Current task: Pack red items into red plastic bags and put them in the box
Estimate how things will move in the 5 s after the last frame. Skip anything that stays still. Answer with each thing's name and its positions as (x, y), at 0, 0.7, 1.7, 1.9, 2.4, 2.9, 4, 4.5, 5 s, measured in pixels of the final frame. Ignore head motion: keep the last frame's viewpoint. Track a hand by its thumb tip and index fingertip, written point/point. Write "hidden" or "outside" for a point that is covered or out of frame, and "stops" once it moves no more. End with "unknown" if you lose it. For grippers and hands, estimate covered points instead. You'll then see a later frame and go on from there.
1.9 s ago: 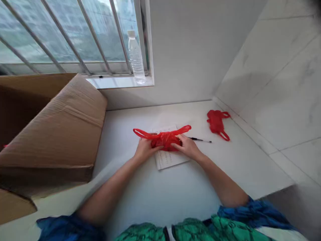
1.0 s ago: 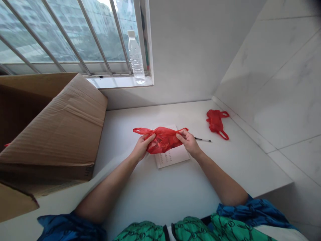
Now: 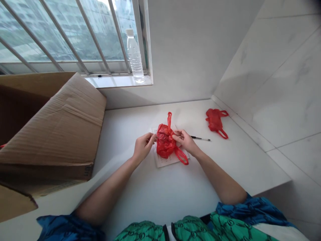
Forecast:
filled red plastic bag with knotted handles: (166, 141) (164, 143) (164, 149) (164, 150) (164, 151) (171, 148) (166, 148) (164, 147) (163, 156)
left hand: (157, 137)/(159, 141) (159, 137)/(159, 137) (159, 134)/(158, 141) (159, 135)/(159, 141) (159, 135)/(158, 142) (159, 135)/(162, 135) (168, 139)/(168, 131) (176, 152)/(173, 136) outside
right hand: (173, 137)/(174, 133) (174, 142)/(169, 134) (170, 143)/(169, 137) (169, 145)/(169, 137) (169, 148)/(169, 140) (175, 135)/(175, 134) (169, 146)/(169, 140) (172, 149)/(173, 144) (171, 149)/(170, 142)

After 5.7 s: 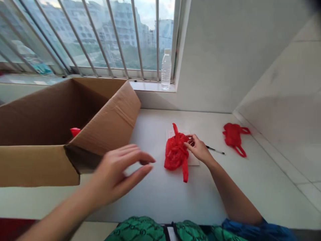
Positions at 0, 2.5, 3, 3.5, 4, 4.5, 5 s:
filled red plastic bag with knotted handles: (233, 135) (233, 135) (230, 130) (209, 121) (177, 146) stops
right hand: (185, 143)/(186, 138) (185, 147)/(184, 146) (230, 133)/(237, 136) (214, 127)/(215, 126) (188, 141)/(187, 139) (186, 144)/(184, 139) (183, 140)/(182, 136)

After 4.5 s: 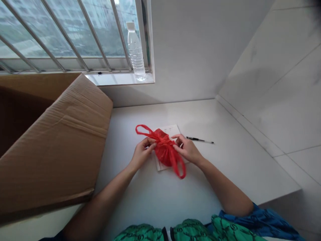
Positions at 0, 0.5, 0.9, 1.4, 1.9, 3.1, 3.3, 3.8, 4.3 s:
filled red plastic bag with knotted handles: (165, 148) (165, 150) (165, 156) (166, 158) (165, 149) (169, 158) (167, 146) stops
left hand: (157, 144)/(156, 144) (156, 142)/(157, 141) (159, 146)/(158, 143) (157, 145)/(158, 148) (150, 142)/(150, 143) (165, 166)/(159, 169) (157, 153)/(154, 156) (164, 146)/(163, 137) (170, 149)/(167, 134)
right hand: (174, 146)/(171, 140) (170, 142)/(169, 137) (168, 147)/(168, 139) (170, 144)/(171, 141) (177, 140)/(177, 136) (176, 159)/(177, 160) (178, 147)/(178, 147) (175, 140)/(175, 131) (169, 145)/(170, 132)

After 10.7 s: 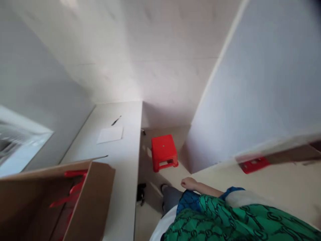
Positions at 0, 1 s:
right hand: (183, 185)/(184, 187) outside

